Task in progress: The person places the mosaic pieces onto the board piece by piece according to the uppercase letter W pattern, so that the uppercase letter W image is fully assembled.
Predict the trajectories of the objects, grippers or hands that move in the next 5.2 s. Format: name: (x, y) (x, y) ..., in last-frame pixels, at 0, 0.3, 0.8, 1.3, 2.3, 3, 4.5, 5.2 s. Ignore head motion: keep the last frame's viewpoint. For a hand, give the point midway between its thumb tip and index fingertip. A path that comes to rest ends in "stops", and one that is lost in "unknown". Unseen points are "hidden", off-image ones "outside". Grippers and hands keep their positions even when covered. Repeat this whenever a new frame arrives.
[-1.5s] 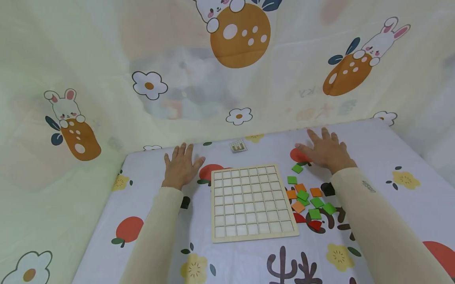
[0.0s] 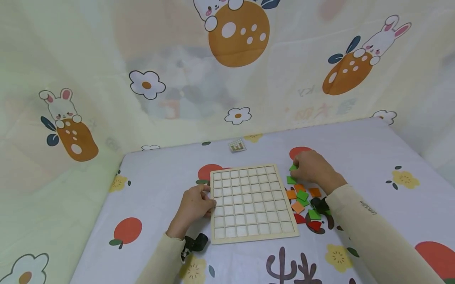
green square tile: (293, 168) (293, 168) (291, 167) (293, 168) (270, 181) (266, 185) stops
right hand: (301, 174) (300, 174) (295, 165) (298, 169) (275, 182) (272, 185) (271, 184) (294, 178)

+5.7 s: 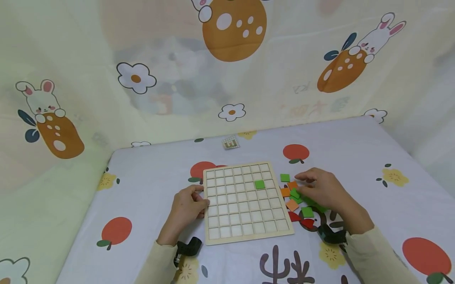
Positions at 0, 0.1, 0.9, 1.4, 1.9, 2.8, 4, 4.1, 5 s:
orange square tile: hidden hidden (309, 190) (303, 186) (298, 185) (271, 187) (262, 193) stops
right hand: (300, 182) (303, 183) (314, 190) (307, 183) (303, 184) (277, 188) (269, 192) stops

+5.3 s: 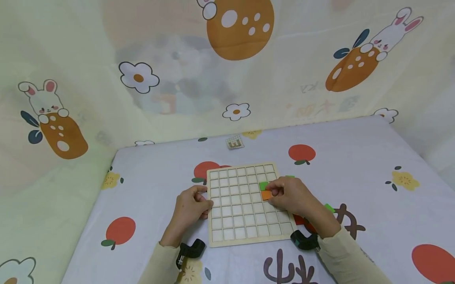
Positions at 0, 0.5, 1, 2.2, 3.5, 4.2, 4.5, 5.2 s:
green square tile: hidden hidden hidden (299, 197) (289, 197) (273, 201) (270, 203) (268, 204)
right hand: (274, 194) (273, 194) (273, 192) (301, 195) (292, 197) (279, 202) (276, 204) (276, 204)

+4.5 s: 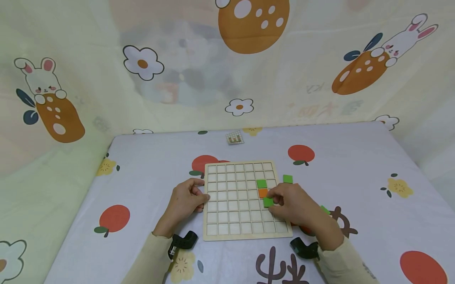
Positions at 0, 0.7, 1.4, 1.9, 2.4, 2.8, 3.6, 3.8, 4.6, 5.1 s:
right hand: (274, 203) (273, 203) (273, 203) (273, 202) (273, 201) (284, 197) (304, 217) (301, 221) (303, 222) (300, 225)

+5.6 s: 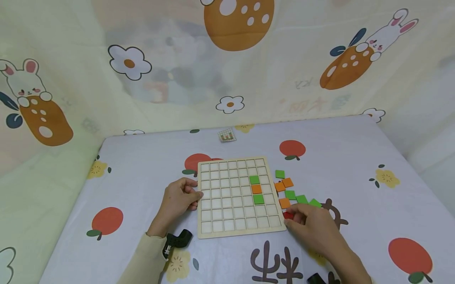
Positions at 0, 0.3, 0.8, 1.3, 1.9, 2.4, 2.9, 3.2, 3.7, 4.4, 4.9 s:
red quarter-circle tile: (288, 215) (290, 216) (290, 218) (285, 213) (283, 209) (269, 206) (262, 208) stops
right hand: (291, 214) (293, 216) (294, 216) (290, 210) (291, 204) (279, 201) (272, 202) (270, 203) (269, 203) (271, 205) (289, 199)

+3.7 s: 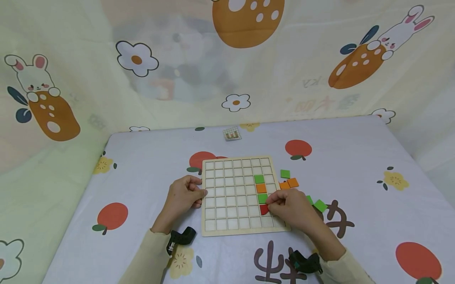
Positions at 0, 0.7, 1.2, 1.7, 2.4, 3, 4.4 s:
orange square tile: (289, 202) (289, 202) (289, 202) (289, 201) (289, 202) (289, 203) (248, 191)
right hand: (274, 203) (276, 205) (294, 200) (295, 198) (295, 203) (294, 203) (257, 192)

